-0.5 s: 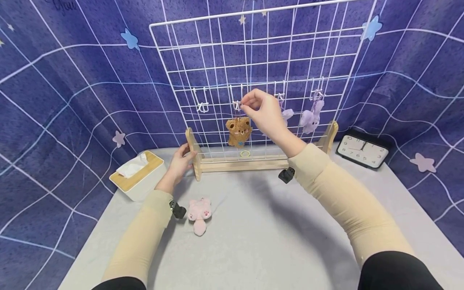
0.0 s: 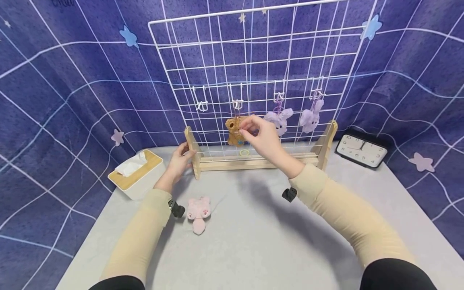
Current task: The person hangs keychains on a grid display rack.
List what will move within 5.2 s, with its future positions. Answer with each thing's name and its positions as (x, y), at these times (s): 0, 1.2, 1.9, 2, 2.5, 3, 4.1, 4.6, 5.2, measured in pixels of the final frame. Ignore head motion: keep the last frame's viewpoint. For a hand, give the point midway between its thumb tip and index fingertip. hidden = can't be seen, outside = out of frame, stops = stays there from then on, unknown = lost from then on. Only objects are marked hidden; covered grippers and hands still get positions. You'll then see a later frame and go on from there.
pink plush keychain: (199, 210) (199, 210) (199, 210) (199, 210) (198, 211) (198, 211) (198, 211) (198, 206) (203, 188)
right hand: (235, 129) (207, 182) (196, 195) (195, 196) (197, 200) (199, 200) (197, 191) (194, 187) (193, 172)

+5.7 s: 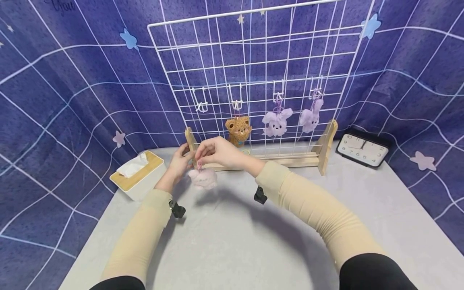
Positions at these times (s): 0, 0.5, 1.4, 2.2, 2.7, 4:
pink plush keychain: (203, 178) (201, 163) (199, 138) (198, 133) (199, 132) (201, 131)
right hand: (193, 161) (193, 142) (192, 115) (191, 106) stops

